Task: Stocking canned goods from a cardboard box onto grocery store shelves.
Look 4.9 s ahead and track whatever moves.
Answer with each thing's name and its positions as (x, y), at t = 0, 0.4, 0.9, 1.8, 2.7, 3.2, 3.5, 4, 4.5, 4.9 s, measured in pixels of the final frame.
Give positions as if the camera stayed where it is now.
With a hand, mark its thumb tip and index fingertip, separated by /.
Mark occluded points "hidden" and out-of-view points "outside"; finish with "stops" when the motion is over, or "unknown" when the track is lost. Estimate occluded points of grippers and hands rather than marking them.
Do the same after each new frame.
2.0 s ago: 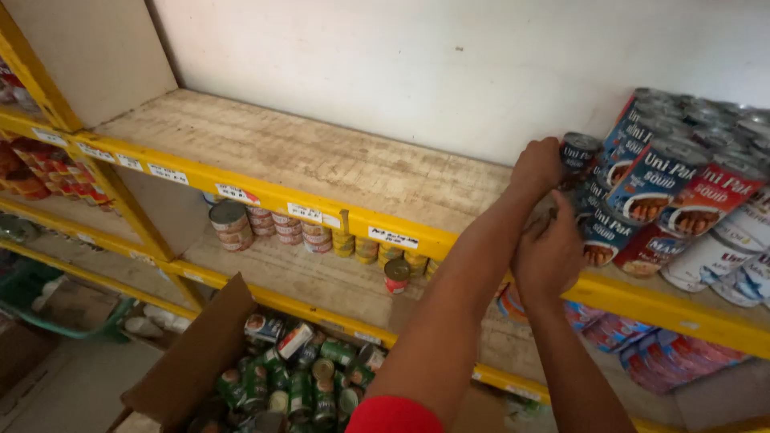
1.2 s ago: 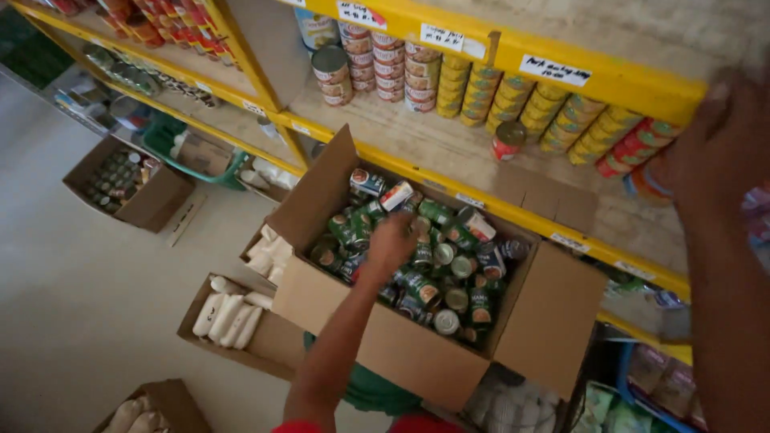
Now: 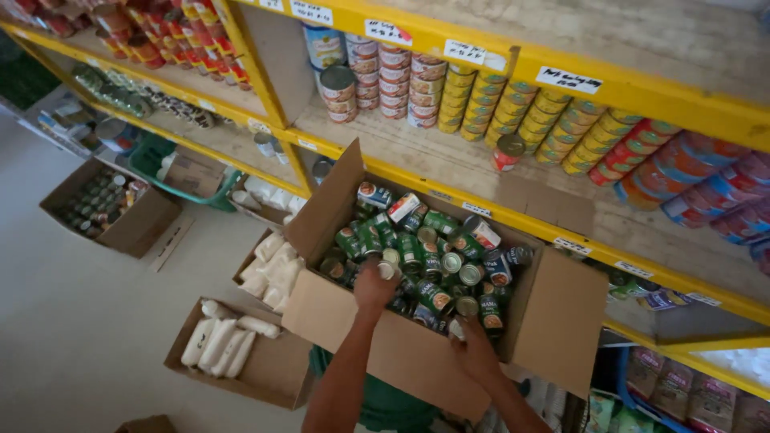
blue Uni-Pak squid can: (386, 272) (434, 265) (564, 223) outside outside outside stops
blue Uni-Pak squid can: hidden (367, 281) (367, 281) (367, 281) (367, 281) (367, 281) (370, 280) (374, 279) (378, 277) (406, 266)
left hand: (398, 275)/(382, 260) (423, 274)/(410, 258) (547, 247)/(534, 219) outside outside (729, 76)/(731, 41) (468, 173)/(465, 162) (381, 266)/(370, 266) (382, 297)/(366, 276) (407, 274)/(387, 251)
right hand: (452, 336)/(458, 314) (449, 292)/(454, 280) (570, 246)/(578, 224) outside outside (761, 108)/outside (681, 155)/(724, 105) (500, 298)/(504, 281) (476, 337)/(482, 319) (487, 307)/(488, 293)

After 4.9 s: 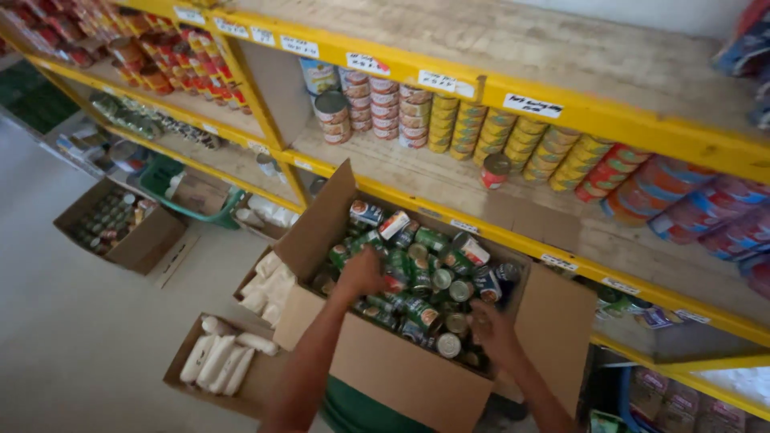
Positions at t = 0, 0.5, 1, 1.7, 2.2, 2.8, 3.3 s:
blue Uni-Pak squid can: (390, 278) (542, 255) (761, 82) (754, 59) (767, 54) (764, 56) outside
left hand: (390, 285)/(372, 264) (521, 270)/(570, 232) (744, 112)/(739, 63) (745, 80)/(730, 43) (749, 75)/(747, 62) (747, 87)/(751, 64) (472, 249)/(479, 237)
right hand: (470, 319)/(472, 305) (556, 281)/(542, 247) (738, 117)/outside (722, 112)/(760, 81) (730, 104)/(744, 81) (701, 124)/(752, 91) (567, 282)/(586, 263)

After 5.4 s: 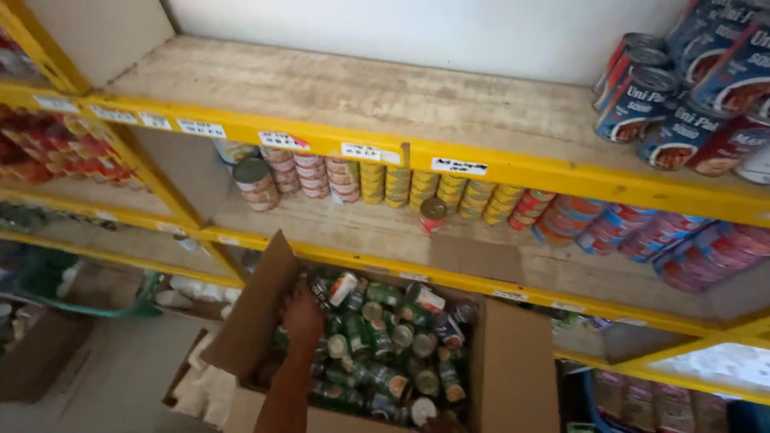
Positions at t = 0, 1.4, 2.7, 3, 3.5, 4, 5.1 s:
blue Uni-Pak squid can: (315, 290) (654, 123) (657, 135) stops
left hand: (320, 310)/(308, 286) (673, 147)/(643, 105) (622, 215)/(649, 183) (463, 296)/(464, 271) (369, 341)/(359, 339) (362, 352)/(343, 346) (349, 315)/(336, 297)

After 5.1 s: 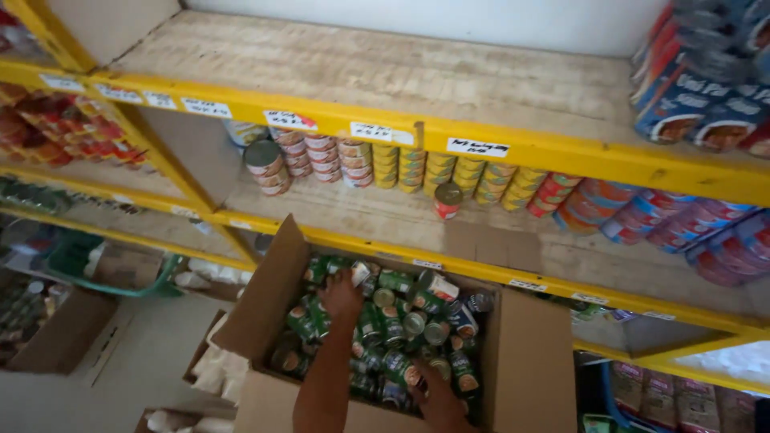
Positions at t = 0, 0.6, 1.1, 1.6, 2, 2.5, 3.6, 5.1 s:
blue Uni-Pak squid can: (357, 275) (461, 261) (582, 132) (597, 64) (614, 51) (632, 19) (644, 22) (644, 22)
left hand: (360, 288)/(348, 269) (458, 280)/(447, 245) (575, 140)/(568, 112) (621, 66)/(592, 20) (620, 69)/(589, 25) (626, 39)/(608, 20) (556, 132)/(549, 96) (471, 337)/(460, 313)
right hand: (413, 384)/(414, 359) (480, 290)/(484, 262) (592, 160)/(614, 124) (576, 156)/(611, 94) (574, 160)/(590, 107) (573, 159)/(585, 111) (570, 177)/(592, 115) (478, 383)/(490, 359)

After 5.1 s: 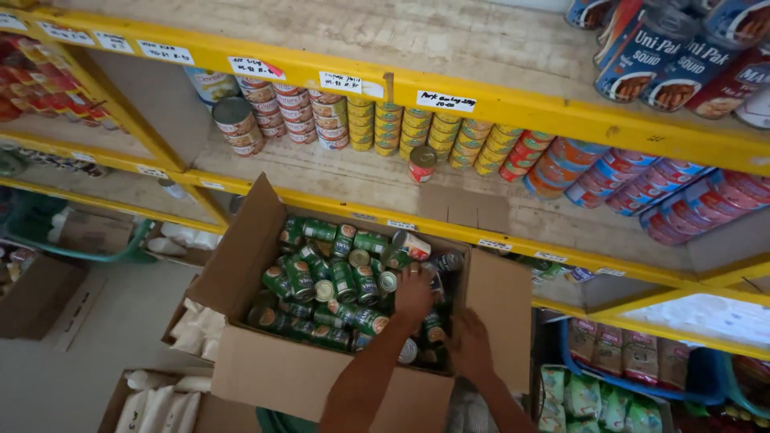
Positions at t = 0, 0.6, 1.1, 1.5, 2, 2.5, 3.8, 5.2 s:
blue Uni-Pak squid can: (431, 283) (484, 252) (604, 78) (589, 43) (614, 11) outside stops
blue Uni-Pak squid can: (448, 261) (448, 261) (448, 261) (448, 261) (448, 261) (448, 261) (448, 261) (437, 292)
left hand: (438, 294)/(428, 272) (479, 251)/(475, 234) (596, 110)/(593, 33) (576, 60)/(569, 33) (600, 30)/(582, 21) (590, 21)/(576, 14) (430, 273)/(424, 256) (402, 340)/(394, 317)
right hand: (442, 335)/(454, 314) (473, 272)/(488, 243) (579, 123)/(617, 95) (580, 84)/(603, 51) (588, 74)/(614, 31) (588, 86)/(619, 31) (457, 275)/(457, 246) (451, 299)/(445, 282)

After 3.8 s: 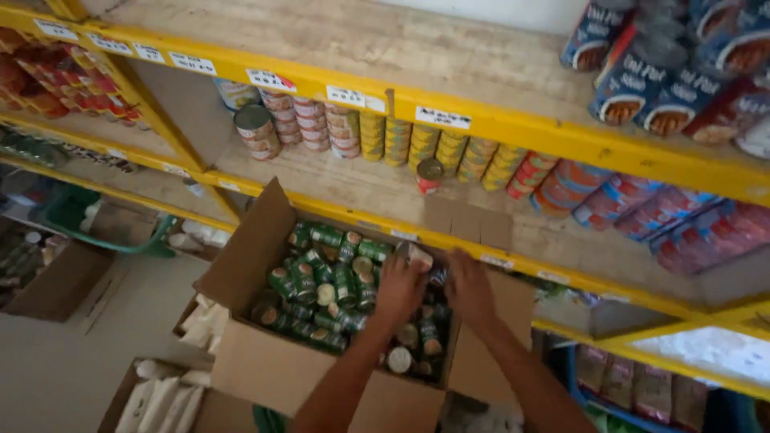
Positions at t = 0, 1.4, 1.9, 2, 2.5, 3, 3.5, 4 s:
blue Uni-Pak squid can: (439, 278) (432, 296) (459, 280) (475, 261) (572, 68) (589, 39) (598, 25) (590, 50)
left hand: (424, 275)/(419, 258) (393, 338)/(388, 315) (455, 302)/(448, 268) (471, 287)/(470, 246) (577, 98)/(559, 57) (589, 59)/(574, 38) (595, 49)/(576, 36) (522, 192)/(537, 155)
right hand: (450, 278)/(452, 250) (444, 302)/(440, 285) (474, 290)/(473, 255) (493, 275)/(495, 236) (597, 104)/(621, 63) (590, 91)/(612, 51) (604, 90)/(618, 52) (560, 167)/(566, 149)

